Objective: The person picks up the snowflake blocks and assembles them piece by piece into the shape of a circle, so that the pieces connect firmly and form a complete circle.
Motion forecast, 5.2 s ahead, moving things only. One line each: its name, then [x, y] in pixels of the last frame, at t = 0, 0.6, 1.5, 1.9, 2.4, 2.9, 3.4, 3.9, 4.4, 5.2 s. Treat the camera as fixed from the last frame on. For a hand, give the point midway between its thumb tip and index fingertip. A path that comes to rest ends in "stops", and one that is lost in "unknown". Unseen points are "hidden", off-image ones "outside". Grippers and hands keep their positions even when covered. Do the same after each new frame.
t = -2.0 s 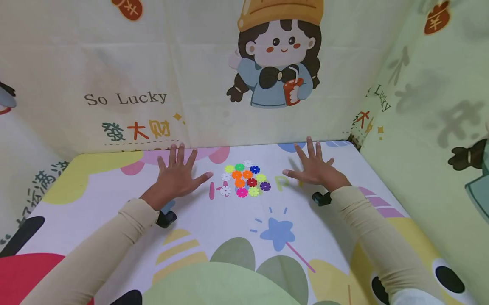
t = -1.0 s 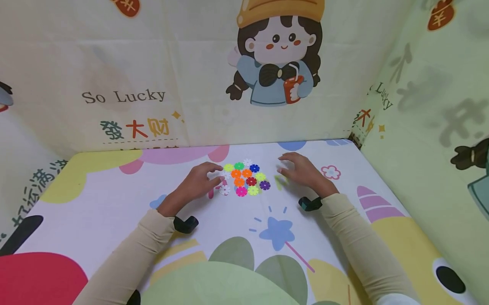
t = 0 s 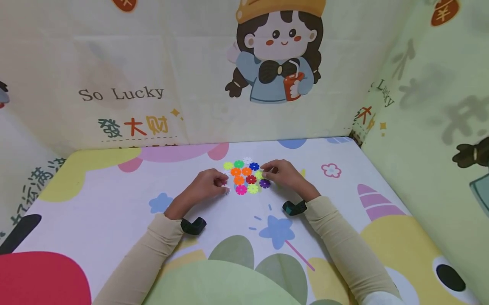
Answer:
white snowflake block: [225, 188] [225, 187] [229, 187] [229, 186] [235, 189] [235, 189] [235, 189] [234, 190] [234, 192] [234, 187]
yellow snowflake block: [259, 175] [259, 175] [259, 175] [257, 176] [252, 179] [247, 184] [244, 185] [241, 187] [240, 188] [237, 180]
right hand: [262, 173] [259, 176] [261, 176] [261, 177] [255, 179] [249, 185] [247, 187] [246, 190] [245, 189] [251, 188]

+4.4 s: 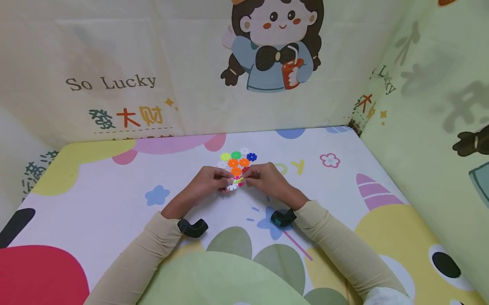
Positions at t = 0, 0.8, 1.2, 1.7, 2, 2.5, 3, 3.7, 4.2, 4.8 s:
white snowflake block: [231, 185] [231, 179] [231, 180] [230, 182] [231, 185] [232, 187] [233, 190] [234, 191] [233, 193] [232, 196]
left hand: [231, 181] [232, 176] [232, 177] [232, 179] [234, 181] [235, 185] [237, 187] [238, 187] [239, 188] [238, 192]
right hand: [243, 181] [248, 180] [249, 181] [250, 181] [250, 177] [250, 172] [249, 171] [247, 174] [244, 175] [243, 177]

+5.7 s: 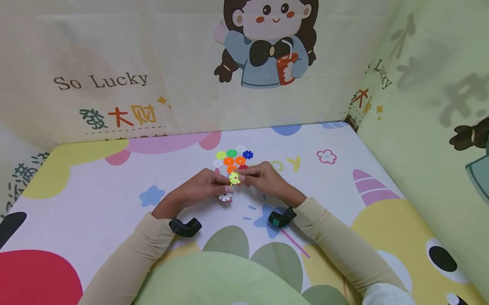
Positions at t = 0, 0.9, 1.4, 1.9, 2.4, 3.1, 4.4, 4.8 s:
white snowflake block: [225, 196] [220, 188] [212, 187] [214, 188] [220, 190] [224, 196] [227, 199] [226, 199]
yellow snowflake block: hidden [226, 180] [218, 179] [220, 179] [223, 180] [227, 185] [230, 189] [229, 190]
yellow snowflake block: [235, 178] [231, 170] [226, 173] [225, 172] [226, 172] [230, 179] [233, 182] [233, 182]
purple snowflake block: [259, 178] [259, 178] [259, 178] [259, 177] [258, 178] [259, 177] [244, 176] [243, 177]
left hand: [232, 191] [227, 178] [225, 175] [223, 173] [223, 174] [228, 181] [231, 185] [232, 186]
right hand: [237, 177] [241, 170] [252, 169] [258, 175] [259, 178] [258, 179] [250, 177] [249, 178]

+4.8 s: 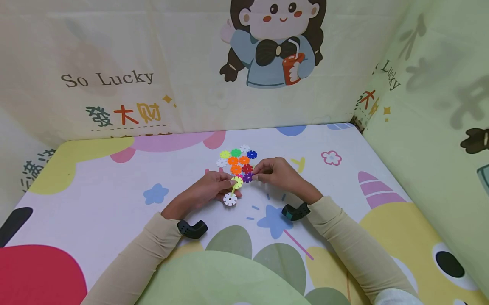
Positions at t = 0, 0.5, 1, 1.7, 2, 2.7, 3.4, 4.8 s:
yellow snowflake block: [233, 190] [233, 189] [231, 187] [231, 189] [230, 188] [229, 192] [229, 191] [223, 194]
yellow snowflake block: [237, 182] [238, 183] [237, 182] [237, 184] [236, 182] [235, 187] [235, 186] [223, 186]
purple snowflake block: [248, 177] [246, 178] [247, 179] [245, 182] [244, 179] [244, 183] [243, 182] [229, 175]

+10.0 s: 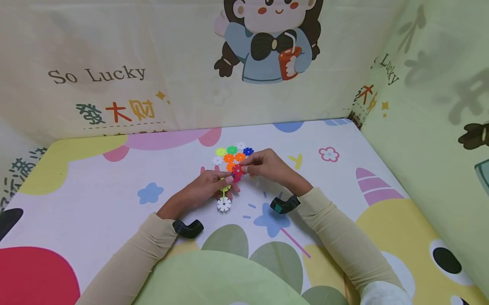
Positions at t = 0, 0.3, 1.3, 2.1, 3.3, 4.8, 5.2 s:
white snowflake block: [224, 204] [224, 206] [223, 205] [217, 205] [211, 207] stops
yellow snowflake block: [224, 194] [224, 195] [223, 195] [215, 196] [211, 198] stops
yellow snowflake block: [225, 188] [226, 190] [223, 186] [216, 188] stops
purple snowflake block: [233, 177] [234, 179] [229, 178] [219, 179] [219, 181] stops
red snowflake block: [238, 170] [238, 172] [234, 173] [224, 171] [225, 175] stops
left hand: [236, 183] [236, 184] [231, 180] [226, 172] [226, 174] stops
right hand: [240, 168] [240, 170] [238, 170] [236, 172] [236, 179] [240, 173] [238, 174]

